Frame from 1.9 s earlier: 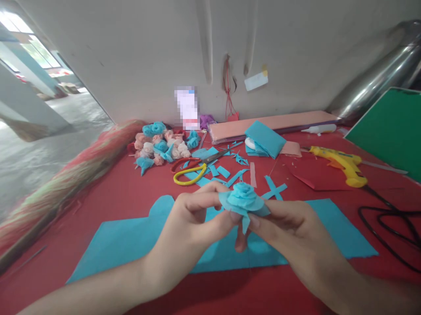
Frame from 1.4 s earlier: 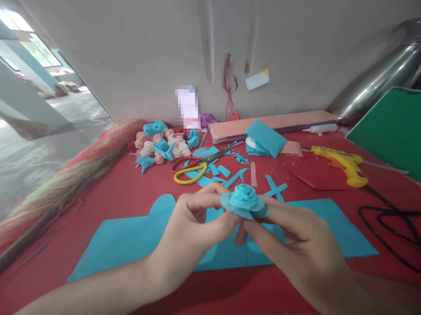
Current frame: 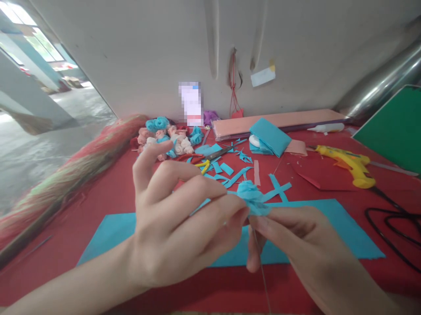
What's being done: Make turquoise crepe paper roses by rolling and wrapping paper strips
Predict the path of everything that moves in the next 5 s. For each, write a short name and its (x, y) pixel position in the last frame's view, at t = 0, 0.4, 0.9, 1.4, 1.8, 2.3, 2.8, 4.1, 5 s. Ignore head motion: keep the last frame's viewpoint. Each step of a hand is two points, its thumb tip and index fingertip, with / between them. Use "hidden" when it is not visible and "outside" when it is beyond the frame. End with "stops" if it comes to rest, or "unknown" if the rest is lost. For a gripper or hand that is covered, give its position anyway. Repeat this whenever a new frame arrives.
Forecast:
turquoise crepe paper rose: (251, 198) (252, 201) (249, 208) (256, 206) (255, 206) (257, 205) (259, 209) (269, 214) (277, 241)
right hand: (243, 214)/(234, 239) (241, 222)/(240, 268) (239, 227)/(229, 265) (247, 224)/(247, 269) (245, 225)/(247, 269) (248, 221)/(242, 255) (247, 226)/(250, 274) (254, 234)/(254, 272) (267, 226)/(243, 219)

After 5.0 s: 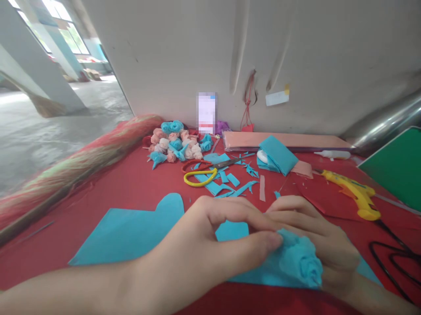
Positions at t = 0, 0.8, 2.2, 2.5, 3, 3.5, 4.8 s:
turquoise crepe paper rose: (297, 259) (283, 265) (268, 236) (259, 241) (247, 251) (250, 248) (247, 237)
left hand: (283, 237)/(307, 257) (252, 243)/(283, 242) (284, 249)/(297, 202) (271, 244)/(297, 211) (255, 263)/(316, 251) (249, 256)/(308, 248) (244, 248)/(293, 233)
right hand: (281, 244)/(260, 233) (308, 254)/(279, 264) (279, 245)/(269, 283) (283, 256)/(266, 286) (289, 263)/(265, 284) (281, 253)/(260, 275) (280, 248)/(252, 255)

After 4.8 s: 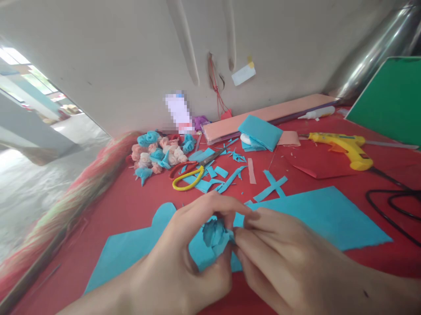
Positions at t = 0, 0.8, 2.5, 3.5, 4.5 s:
turquoise crepe paper rose: (216, 235) (216, 232) (234, 212) (239, 228) (238, 241)
left hand: (216, 247)/(250, 222) (221, 245)/(250, 227) (228, 233)/(220, 183) (244, 266)/(250, 281) (218, 239)/(216, 262)
right hand: (248, 239)/(233, 249) (242, 240)/(230, 251) (226, 226)/(234, 268) (223, 245)/outside (226, 251)/outside

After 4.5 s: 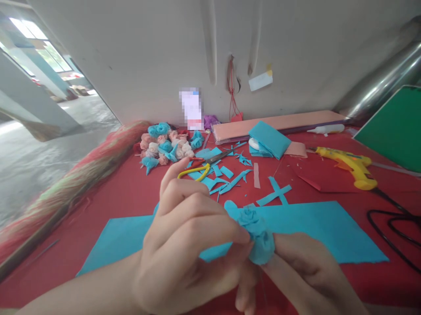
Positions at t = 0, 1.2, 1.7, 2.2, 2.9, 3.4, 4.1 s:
turquoise crepe paper rose: (255, 233) (254, 238) (240, 256) (239, 263) (238, 272) (242, 285) (243, 283)
right hand: (239, 242)/(252, 313) (265, 253)/(256, 293) (257, 249)/(264, 286) (259, 251)/(253, 276) (257, 255)/(251, 278) (250, 252)/(251, 279) (248, 248)/(249, 268)

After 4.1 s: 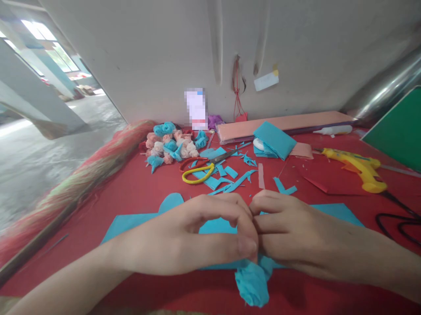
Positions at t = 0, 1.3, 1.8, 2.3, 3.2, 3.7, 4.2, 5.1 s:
turquoise crepe paper rose: (253, 280) (252, 267) (253, 258) (250, 268) (260, 288) (262, 289) (261, 281) (262, 271)
left hand: (256, 251)/(254, 269) (254, 258)/(258, 264) (253, 250)/(251, 261) (258, 252)/(256, 257) (268, 277)/(271, 281) (273, 281)/(273, 292) (268, 280)/(276, 291) (271, 246)/(273, 271)
right hand: (257, 246)/(257, 267) (264, 259)/(272, 274) unknown

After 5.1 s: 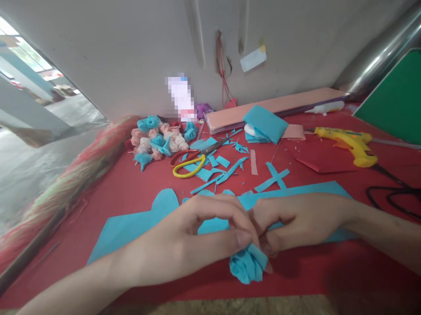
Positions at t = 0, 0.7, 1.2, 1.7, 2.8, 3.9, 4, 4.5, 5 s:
turquoise crepe paper rose: (248, 262) (245, 267) (247, 270) (237, 234) (223, 200) (244, 234) (245, 235) (242, 235) (238, 228)
left hand: (255, 235)/(257, 261) (253, 247)/(255, 268) (258, 263)/(259, 269) (260, 272)/(263, 232) (233, 214)/(238, 170) (248, 262)/(256, 197) (246, 260)/(255, 199) (241, 253)/(252, 205) (231, 240)/(246, 186)
right hand: (257, 252)/(276, 286) (255, 258)/(282, 281) (251, 267)/(287, 283) (251, 244)/(286, 255) (241, 211)/(249, 236) (243, 216)/(245, 237) (243, 220)/(245, 241) (243, 217)/(242, 242) (246, 222)/(247, 248)

